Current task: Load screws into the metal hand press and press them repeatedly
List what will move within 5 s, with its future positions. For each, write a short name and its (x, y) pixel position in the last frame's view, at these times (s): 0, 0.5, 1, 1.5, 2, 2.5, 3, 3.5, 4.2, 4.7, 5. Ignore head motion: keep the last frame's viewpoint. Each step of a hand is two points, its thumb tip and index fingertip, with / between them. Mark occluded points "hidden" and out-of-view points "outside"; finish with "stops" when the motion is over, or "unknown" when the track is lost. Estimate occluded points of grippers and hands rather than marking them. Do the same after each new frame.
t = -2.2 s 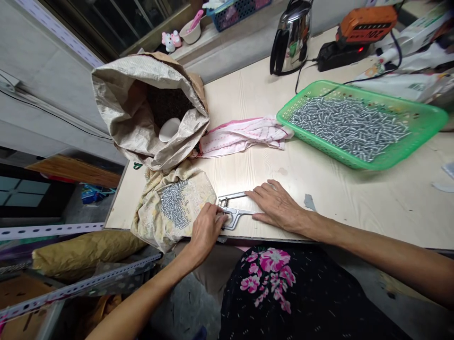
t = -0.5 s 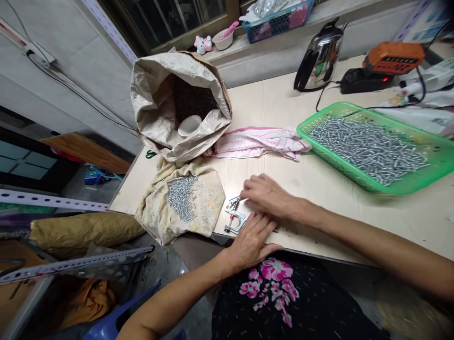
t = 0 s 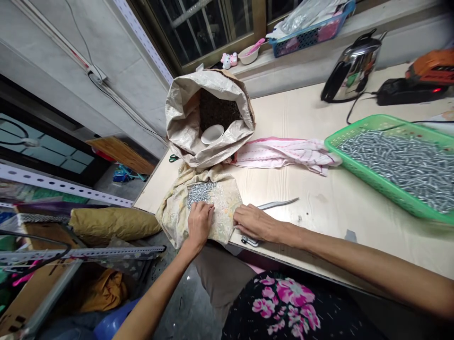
metal hand press pliers: (257, 227) (260, 225) (260, 225) (260, 225) (260, 225) (258, 226) (259, 224) (259, 222) (260, 223) (260, 223) (268, 226)
small silver screw: hidden hidden (215, 200) (215, 202) (215, 206) (219, 213) (248, 230) (249, 233) (250, 235) (250, 235) hidden
left hand: (213, 208)/(215, 207) (209, 206)/(211, 207) (220, 200)/(218, 200) (219, 203)/(215, 204) (219, 207)/(217, 208) (222, 212)/(221, 212) (248, 230)/(246, 234) (251, 233)/(246, 237) (253, 234)/(246, 240) (252, 234)/(245, 240) (276, 238)/(282, 214)
right hand: (237, 225)/(237, 226) (376, 158)/(376, 146) (215, 199)/(217, 203) (214, 197)/(216, 201) (216, 201)/(218, 206) (252, 214)/(254, 212) (281, 234)/(282, 241) (283, 234)/(283, 241) (281, 244)/(277, 203) (280, 232)/(279, 214) (283, 239)/(280, 216)

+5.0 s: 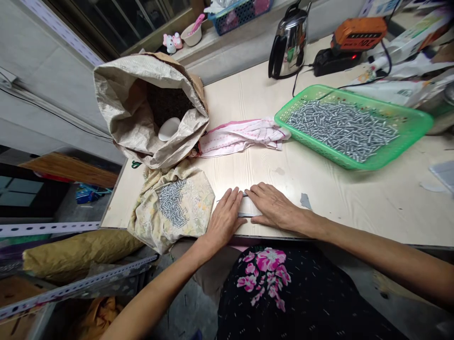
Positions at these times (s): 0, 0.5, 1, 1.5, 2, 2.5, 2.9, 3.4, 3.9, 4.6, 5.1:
metal hand press pliers: (240, 210) (246, 205) (245, 201) (231, 207) (228, 201) (233, 208) (230, 205) (233, 204) (232, 207) stops
small silver screw: hidden hidden hidden hidden hidden hidden hidden hidden (217, 213) (221, 220) (221, 224)
left hand: (245, 220)/(246, 196) (251, 211)/(251, 201) (249, 205)/(249, 196) (270, 234)/(265, 213) (274, 239)/(264, 224) (197, 206)/(203, 202) (189, 208)/(195, 204) (210, 207)/(207, 209) (217, 214)/(218, 213) (223, 218)/(220, 222) (226, 224)/(220, 228)
right hand: (252, 218)/(246, 198) (257, 205)/(257, 204) (254, 203)/(254, 196) (252, 178)/(256, 178) (209, 220)/(213, 220) (299, 110)/(299, 92) (251, 223)/(255, 216) (251, 214)/(251, 217) (252, 214)/(252, 220) (251, 213)/(251, 219) (249, 226)/(246, 207)

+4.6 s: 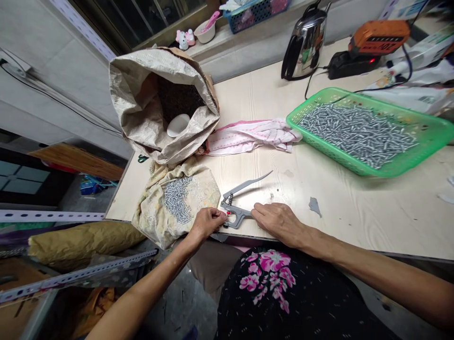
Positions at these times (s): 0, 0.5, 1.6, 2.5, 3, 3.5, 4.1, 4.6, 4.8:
metal hand press pliers: (238, 207) (238, 210) (250, 203) (237, 202) (236, 201) (236, 203) stops
left hand: (229, 217)/(225, 221) (231, 222)/(226, 226) (254, 215)/(254, 193) (277, 232)/(275, 209) (279, 238)/(270, 222) (264, 225)/(261, 206) (191, 192)/(194, 196) (227, 213)/(227, 216) (228, 213)/(228, 216)
right hand: (259, 214)/(257, 220) (255, 226)/(253, 207) (261, 214)/(259, 195) (254, 191)/(247, 185) (220, 214)/(222, 217) (324, 130)/(324, 107) (253, 209)/(255, 213) (258, 210)/(257, 217) (259, 210)/(257, 217)

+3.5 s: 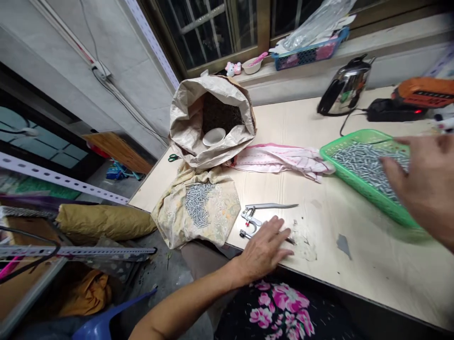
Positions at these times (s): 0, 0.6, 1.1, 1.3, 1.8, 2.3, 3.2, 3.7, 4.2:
metal hand press pliers: (255, 218) (256, 220) (258, 222) (258, 221) (257, 223) (258, 224) (259, 227) (260, 228) (267, 228)
small silver screw: hidden hidden (245, 226) (246, 226) (247, 232) (248, 235) (250, 237) (250, 237) hidden
left hand: (285, 247)/(284, 227) (213, 197)/(214, 201) (246, 226)/(245, 229) (247, 226)/(245, 230) (251, 233)/(244, 236) (254, 237)/(244, 238) (253, 237)/(247, 241) (253, 237)/(246, 241) (271, 239)/(273, 220)
right hand: (369, 166)/(370, 145) (274, 229)/(275, 233) (281, 230)/(278, 238) (281, 231)/(277, 238) (275, 231)/(277, 236) (279, 215)/(277, 213) (281, 209)/(283, 211) (284, 241)/(280, 208) (286, 242)/(281, 216)

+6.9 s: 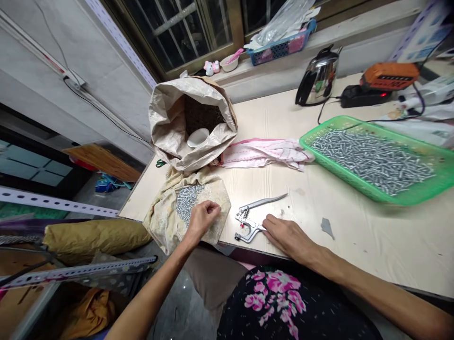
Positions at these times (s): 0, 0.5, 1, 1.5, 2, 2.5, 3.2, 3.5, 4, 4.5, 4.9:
metal hand press pliers: (252, 221) (250, 221) (250, 221) (250, 222) (255, 225) (261, 220) (247, 221) (246, 222) (245, 227) (251, 223) (251, 223)
left hand: (217, 208)/(218, 209) (241, 229)/(239, 230) (243, 231)/(239, 235) (241, 231)/(238, 236) (264, 234)/(265, 209) (269, 225)/(267, 219) (285, 249)/(283, 227) (291, 257)/(283, 228) (282, 253)/(278, 233) (203, 186)/(204, 188) (202, 186)/(204, 190)
right hand: (266, 229)/(267, 234) (272, 230)/(268, 238) (269, 231)/(267, 236) (267, 235)/(261, 203) (269, 236)/(262, 207) (276, 221)/(275, 221) (277, 202)/(276, 201) (256, 206)/(252, 203) (226, 207)/(224, 208) unknown

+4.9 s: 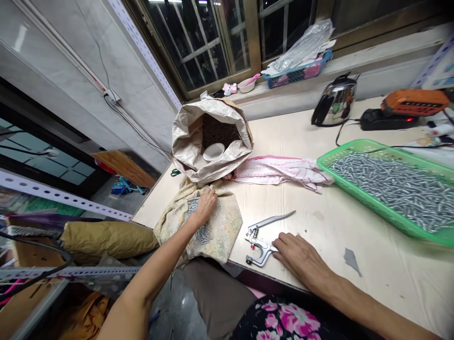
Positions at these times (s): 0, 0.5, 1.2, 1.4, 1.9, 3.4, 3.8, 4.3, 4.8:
metal hand press pliers: (263, 243) (261, 239) (260, 242) (260, 242) (261, 244) (257, 236) (256, 238) (255, 239) (255, 245)
small silver screw: hidden (231, 216) (251, 252) (251, 254) (251, 255) hidden hidden hidden hidden
left hand: (214, 198)/(216, 203) (230, 219)/(231, 218) (254, 253)/(249, 254) (253, 254)/(248, 257) (252, 252)/(247, 256) (285, 259)/(291, 243) (299, 293)/(297, 267) (300, 300)/(287, 279) (283, 288)/(281, 271)
right hand: (276, 249)/(278, 252) (277, 247)/(279, 255) (280, 247)/(282, 258) (279, 249)/(281, 257) (281, 259)/(275, 222) (292, 250)/(294, 238) (281, 222)/(279, 221) (246, 243)/(243, 247) (254, 228)/(249, 232)

